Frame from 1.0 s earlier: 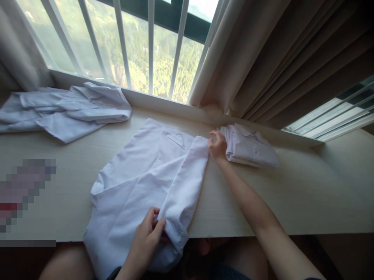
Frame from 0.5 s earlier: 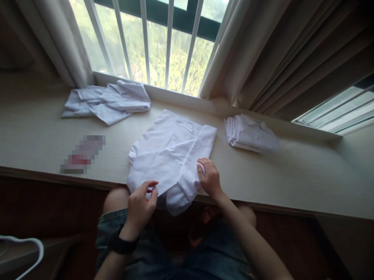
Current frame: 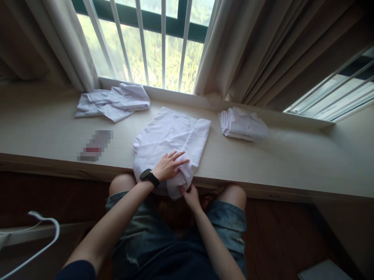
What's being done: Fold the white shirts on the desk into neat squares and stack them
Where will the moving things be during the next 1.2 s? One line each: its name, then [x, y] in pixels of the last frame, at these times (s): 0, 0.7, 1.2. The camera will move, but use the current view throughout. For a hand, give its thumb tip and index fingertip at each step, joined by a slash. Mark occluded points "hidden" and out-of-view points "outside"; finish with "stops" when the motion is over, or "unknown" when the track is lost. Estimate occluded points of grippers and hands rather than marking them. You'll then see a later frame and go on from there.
right hand: [180, 186]/[182, 183] [176, 202]/[180, 202] [168, 200]/[175, 197]

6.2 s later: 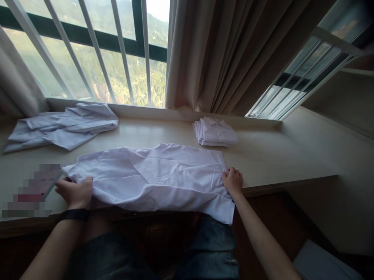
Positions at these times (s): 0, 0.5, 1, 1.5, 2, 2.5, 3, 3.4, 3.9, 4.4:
white collared shirt: [159, 177] [164, 177] [160, 176] [160, 175] [157, 181] [161, 185] [164, 186] [167, 189] [165, 188] [163, 172]
left hand: [93, 179]/[71, 179] [102, 167]/[85, 151] [200, 182]/[202, 174] [200, 184]/[203, 176] [199, 184]/[197, 185] [156, 168]/[165, 158] [156, 161]/[159, 159] [145, 182]/[148, 179] [118, 163]/[117, 156] [117, 157]/[112, 149]
right hand: [226, 173]/[229, 171] [218, 170]/[218, 167] [213, 154]/[214, 153] [225, 155]/[224, 155] [224, 198]/[215, 192] [225, 199]/[220, 190] [224, 199]/[220, 191] [222, 204]/[221, 203] [224, 198]/[225, 197] [224, 163]/[225, 161]

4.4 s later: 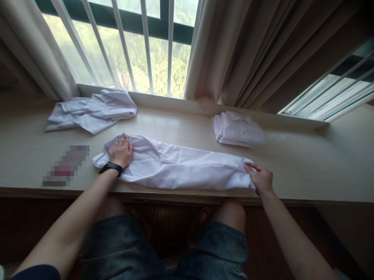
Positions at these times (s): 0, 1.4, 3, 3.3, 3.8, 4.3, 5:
left hand: [132, 145]/[128, 137] [150, 156]/[152, 149] [156, 174]/[152, 175] [150, 166]/[147, 168] [147, 164]/[144, 167] [168, 162]/[168, 161] [160, 154]/[167, 148]
right hand: [245, 166]/[246, 164] [155, 148]/[156, 141] [168, 170]/[167, 171] [167, 164]/[169, 158] [177, 164]/[173, 159] [183, 145]/[183, 145] [177, 165]/[175, 156]

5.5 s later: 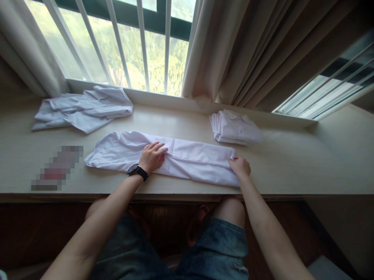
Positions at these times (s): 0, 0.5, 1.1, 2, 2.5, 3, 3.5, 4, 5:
white collared shirt: [168, 159] [170, 159] [183, 168] [191, 168] [186, 168] [184, 169] [183, 167] [179, 166] [167, 167]
left hand: [163, 155]/[168, 150] [165, 153]/[168, 150] [180, 169]/[181, 161] [143, 146]/[145, 148] [158, 161]/[164, 151] [170, 164]/[172, 152] [181, 173]/[185, 161] stops
right hand: [230, 159]/[235, 159] [235, 159]/[240, 161] [246, 163]/[252, 165] [175, 165]/[173, 160] [172, 166]/[170, 157] [179, 163]/[177, 156] [226, 158]/[230, 153] [244, 161]/[249, 161] unknown

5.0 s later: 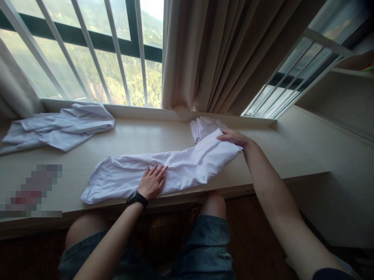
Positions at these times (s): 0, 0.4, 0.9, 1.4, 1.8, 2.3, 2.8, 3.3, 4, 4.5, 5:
white collared shirt: [151, 174] [146, 175] [145, 174] [144, 174] [144, 174] [142, 176] [146, 177] stops
left hand: [164, 178]/[168, 167] [164, 178]/[166, 169] [159, 178]/[161, 167] [154, 176]/[159, 165] [159, 173]/[160, 169] [155, 175]/[157, 168] [162, 173]/[160, 163] [153, 172]/[153, 163] [152, 172]/[153, 167] [154, 172]/[154, 165] [144, 174]/[146, 166]

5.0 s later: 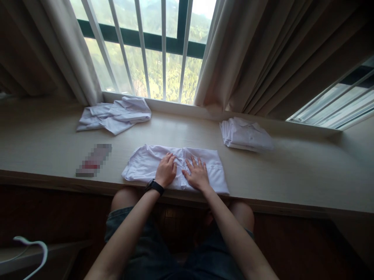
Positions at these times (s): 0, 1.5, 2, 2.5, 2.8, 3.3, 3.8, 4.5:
white collared shirt: [176, 169] [198, 166] [209, 168] [194, 172] [193, 174] [195, 176] [193, 173] [197, 174]
left hand: [174, 165]/[176, 158] [186, 147]/[184, 138] [226, 178]/[224, 165] [178, 164]/[174, 162] [179, 162]/[173, 161] [184, 157]/[180, 158] [177, 157]/[171, 154] [192, 171]/[192, 157]
right hand: [183, 171]/[186, 161] [185, 171]/[186, 162] [199, 164]/[199, 160] [207, 167]/[208, 168] [226, 181]/[219, 180] [219, 184]/[219, 182] [215, 172]/[218, 169] [204, 175]/[207, 162]

